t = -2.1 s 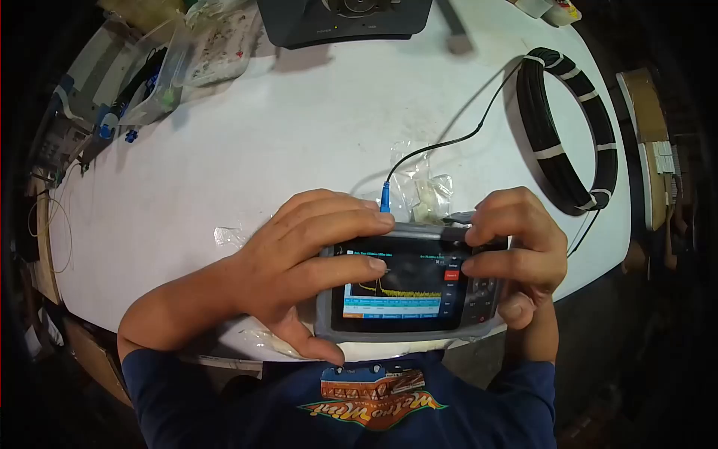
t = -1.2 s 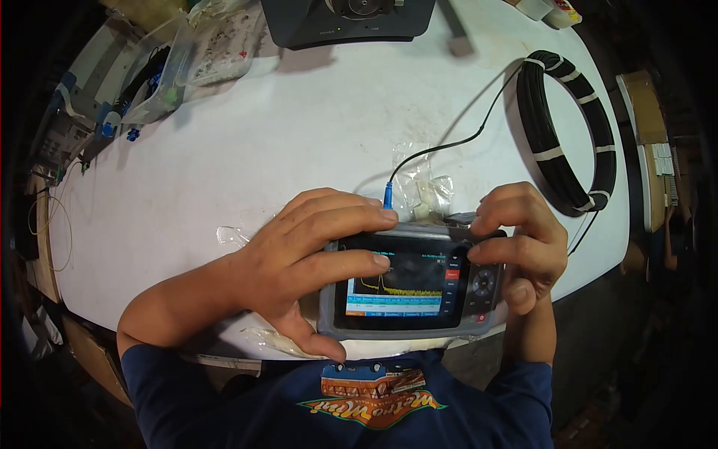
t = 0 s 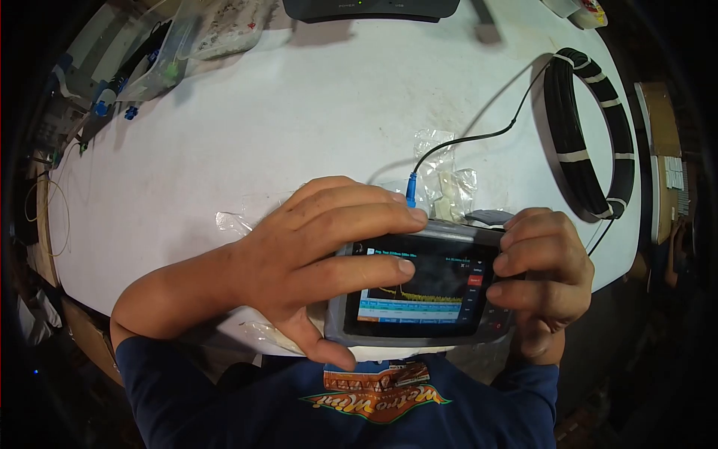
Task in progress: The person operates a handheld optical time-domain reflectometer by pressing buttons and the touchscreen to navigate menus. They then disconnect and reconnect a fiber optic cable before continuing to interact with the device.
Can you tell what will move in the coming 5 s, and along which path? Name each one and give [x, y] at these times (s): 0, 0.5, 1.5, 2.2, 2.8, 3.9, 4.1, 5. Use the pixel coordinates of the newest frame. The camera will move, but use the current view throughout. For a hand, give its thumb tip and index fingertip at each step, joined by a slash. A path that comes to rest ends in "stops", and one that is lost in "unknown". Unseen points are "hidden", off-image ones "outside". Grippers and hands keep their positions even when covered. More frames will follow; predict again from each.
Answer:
grey handheld optical time-domain reflectometer: [426, 284] [432, 288] [429, 289] [431, 287] [431, 289] [432, 290] [435, 290] [440, 300]
left hand: [355, 372]/[403, 266] [354, 372]/[402, 271] [342, 377]/[392, 275] [344, 353]/[382, 249] [338, 372]/[389, 257] [336, 383]/[397, 252] [345, 368]/[398, 245] [361, 358]/[398, 250]
right hand: [515, 378]/[497, 287] [527, 353]/[504, 283] [504, 344]/[506, 283] [502, 307]/[505, 277] [500, 309]/[499, 273] [506, 363]/[473, 283] [533, 345]/[489, 277] [520, 308]/[500, 266]

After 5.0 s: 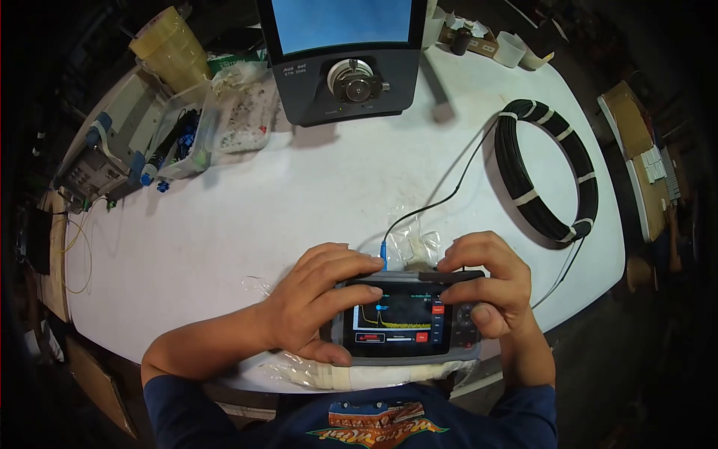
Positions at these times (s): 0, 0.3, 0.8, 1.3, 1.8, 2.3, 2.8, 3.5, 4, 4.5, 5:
left hand: [356, 366]/[375, 290] [356, 368]/[376, 289] [357, 377]/[382, 299] [359, 377]/[383, 299] [355, 378]/[381, 297] [353, 371]/[374, 287] [346, 363]/[367, 270] [348, 358]/[366, 271] [349, 357]/[367, 269] [347, 353]/[365, 264] [341, 357]/[365, 257]

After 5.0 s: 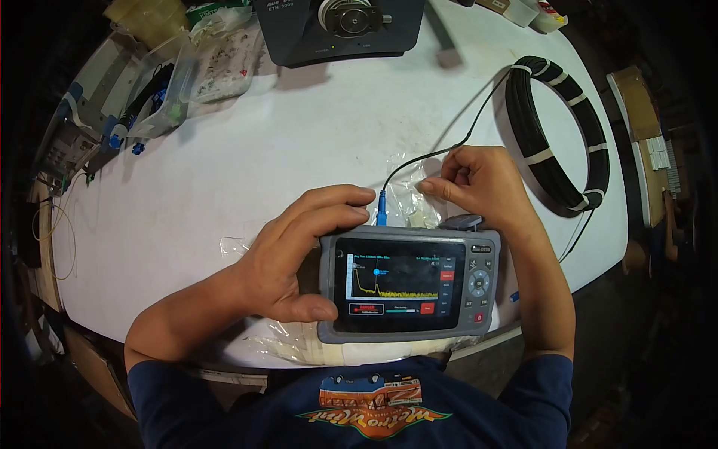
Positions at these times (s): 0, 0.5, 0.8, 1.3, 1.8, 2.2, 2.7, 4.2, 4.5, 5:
left hand: [333, 336]/[361, 211] [334, 326]/[360, 210] [334, 325]/[360, 210] [324, 316]/[354, 198] [315, 291]/[350, 191] [315, 289]/[352, 189] [339, 377]/[383, 276] [327, 358]/[354, 264] [338, 363]/[369, 271] [353, 361]/[384, 259]
right hand: [423, 190]/[449, 184] [413, 189]/[451, 183] [412, 172]/[446, 176] [422, 171]/[448, 174] [420, 184]/[448, 175] [421, 179]/[447, 174] [438, 174]/[452, 177] [437, 177]/[449, 176] [447, 182]/[460, 182] [477, 287]/[446, 233]

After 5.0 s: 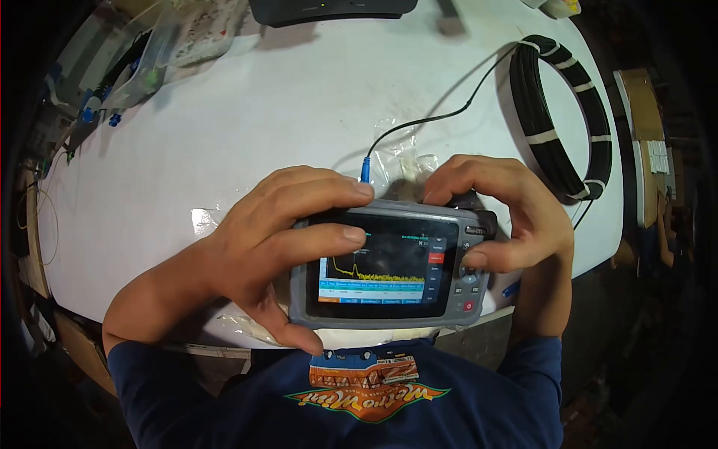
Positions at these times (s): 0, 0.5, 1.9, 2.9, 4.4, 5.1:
left hand: [328, 351]/[364, 237] [318, 352]/[360, 238] [310, 356]/[350, 231] [309, 358]/[352, 236] [308, 356]/[342, 240] [313, 352]/[358, 250]
right hand: [470, 275]/[438, 210] [481, 271]/[442, 209] [482, 273]/[432, 211] [476, 275]/[429, 210] [468, 274]/[424, 209] [466, 272]/[422, 208]

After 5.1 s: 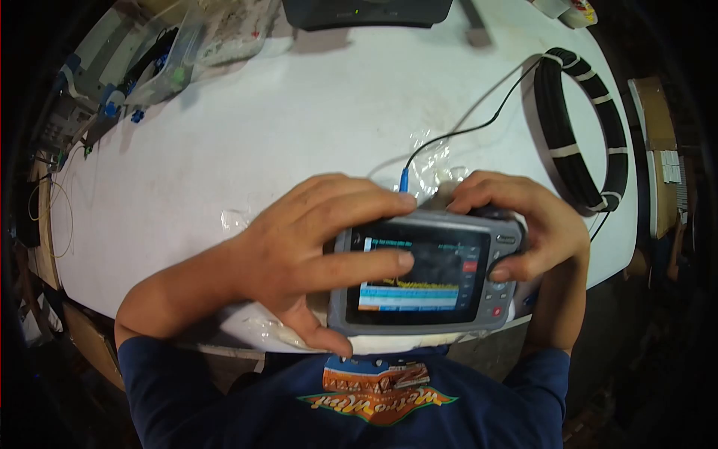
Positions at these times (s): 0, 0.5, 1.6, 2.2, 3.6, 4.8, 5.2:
left hand: [349, 357]/[401, 258] [354, 357]/[407, 247] [353, 353]/[403, 242] [353, 355]/[402, 243] [358, 354]/[411, 244] [346, 360]/[404, 241] [349, 359]/[403, 242]
right hand: [496, 280]/[457, 218] [497, 279]/[458, 217] [506, 282]/[467, 220] [506, 283]/[468, 220] [479, 267]/[463, 218] [507, 284]/[467, 220] [506, 284]/[467, 222]

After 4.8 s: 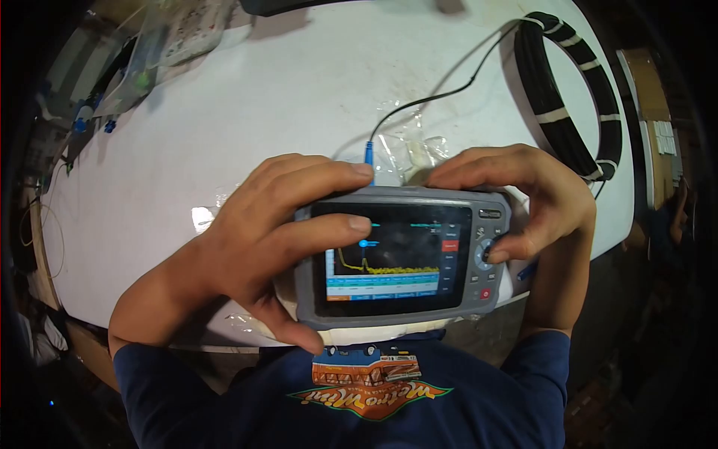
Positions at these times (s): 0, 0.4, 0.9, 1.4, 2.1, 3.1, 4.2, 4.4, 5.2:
right hand: [494, 263]/[444, 194] [493, 264]/[444, 196] [494, 267]/[444, 195] [483, 263]/[434, 192] [479, 271]/[434, 193] [480, 261]/[433, 192] [459, 254]/[436, 186] [476, 251]/[437, 189] [483, 263]/[437, 194]

